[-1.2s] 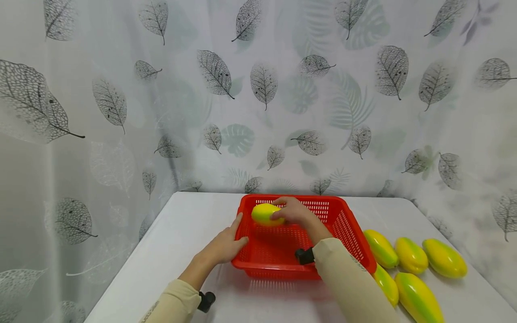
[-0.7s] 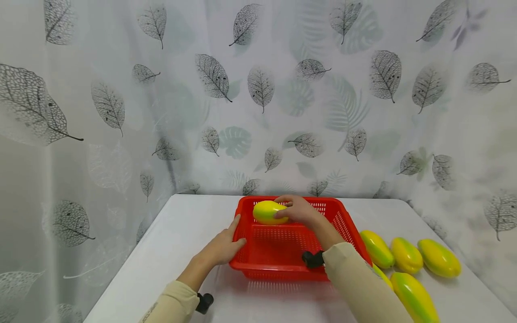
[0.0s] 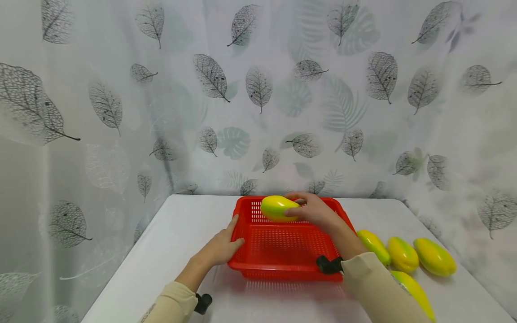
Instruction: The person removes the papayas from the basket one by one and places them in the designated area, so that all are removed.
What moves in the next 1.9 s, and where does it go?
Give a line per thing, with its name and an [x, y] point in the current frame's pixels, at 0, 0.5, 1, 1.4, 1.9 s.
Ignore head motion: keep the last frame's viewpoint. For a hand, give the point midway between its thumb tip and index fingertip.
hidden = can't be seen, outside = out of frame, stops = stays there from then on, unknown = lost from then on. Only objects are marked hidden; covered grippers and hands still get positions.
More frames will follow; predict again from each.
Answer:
yellow-green papaya: [279, 208] [296, 208] [319, 212] [331, 214] [356, 221]
right hand: [286, 205] [302, 206] [325, 209] [339, 211] [365, 218]

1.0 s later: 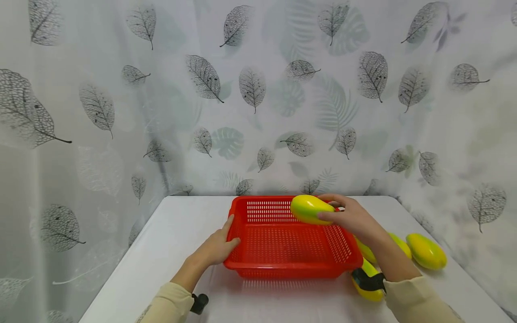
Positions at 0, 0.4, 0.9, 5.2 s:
yellow-green papaya: [313, 210] [324, 212] [349, 218] [442, 300]
right hand: [318, 207] [332, 209] [358, 215] unknown

